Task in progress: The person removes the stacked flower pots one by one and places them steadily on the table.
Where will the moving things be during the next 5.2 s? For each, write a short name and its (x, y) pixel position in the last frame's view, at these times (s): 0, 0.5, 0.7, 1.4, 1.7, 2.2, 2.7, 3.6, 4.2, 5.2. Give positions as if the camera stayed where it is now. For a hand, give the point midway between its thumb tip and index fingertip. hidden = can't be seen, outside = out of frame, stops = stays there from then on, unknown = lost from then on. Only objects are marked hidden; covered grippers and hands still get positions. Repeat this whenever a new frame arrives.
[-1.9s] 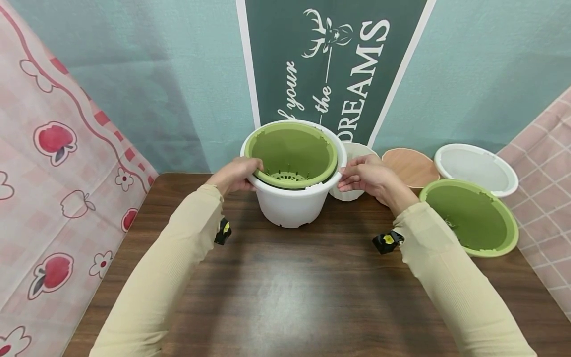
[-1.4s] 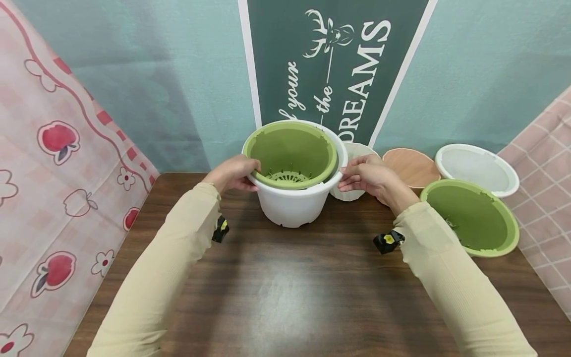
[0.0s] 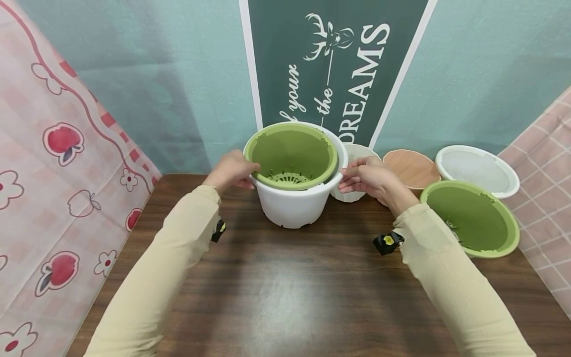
left hand: (260, 171) (260, 171) (259, 171) (257, 171) (256, 170) (258, 170) (254, 166) (256, 164) (258, 162) (253, 149)

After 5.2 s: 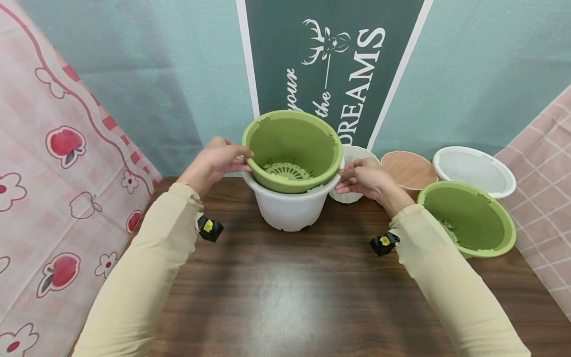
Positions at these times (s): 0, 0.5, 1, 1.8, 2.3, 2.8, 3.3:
green plastic flower pot: (292, 152) (290, 148) (289, 142) (289, 135) (285, 128) (276, 119) (261, 115)
left hand: (253, 152) (250, 145) (247, 137) (243, 122) (237, 111) (223, 100) (206, 95)

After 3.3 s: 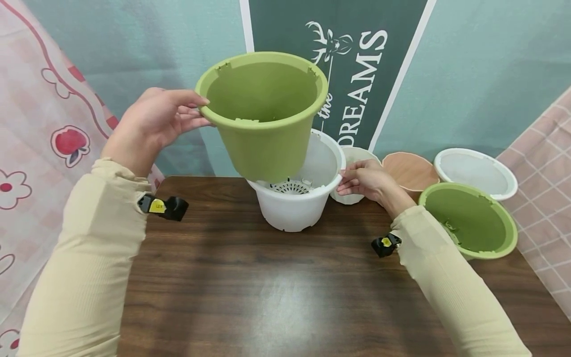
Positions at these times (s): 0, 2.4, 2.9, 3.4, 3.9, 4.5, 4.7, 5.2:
green plastic flower pot: (264, 116) (179, 137) (187, 158) (189, 171) (193, 181) (199, 187) stops
left hand: (210, 96) (116, 130) (135, 154) (142, 173) (151, 187) (158, 194) (159, 196) (163, 198)

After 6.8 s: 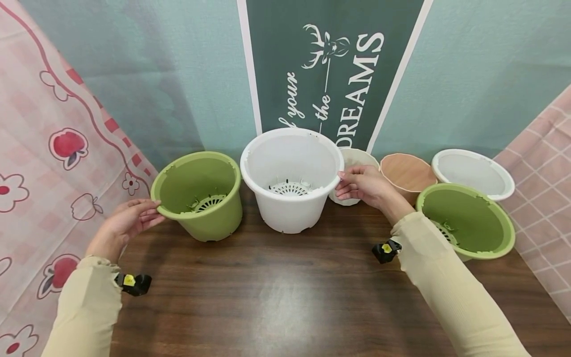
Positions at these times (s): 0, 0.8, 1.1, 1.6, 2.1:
left hand: (159, 204) (145, 195) (151, 186) (172, 179) (191, 176)
right hand: (345, 176) (345, 176) (349, 174) (366, 177) (384, 191)

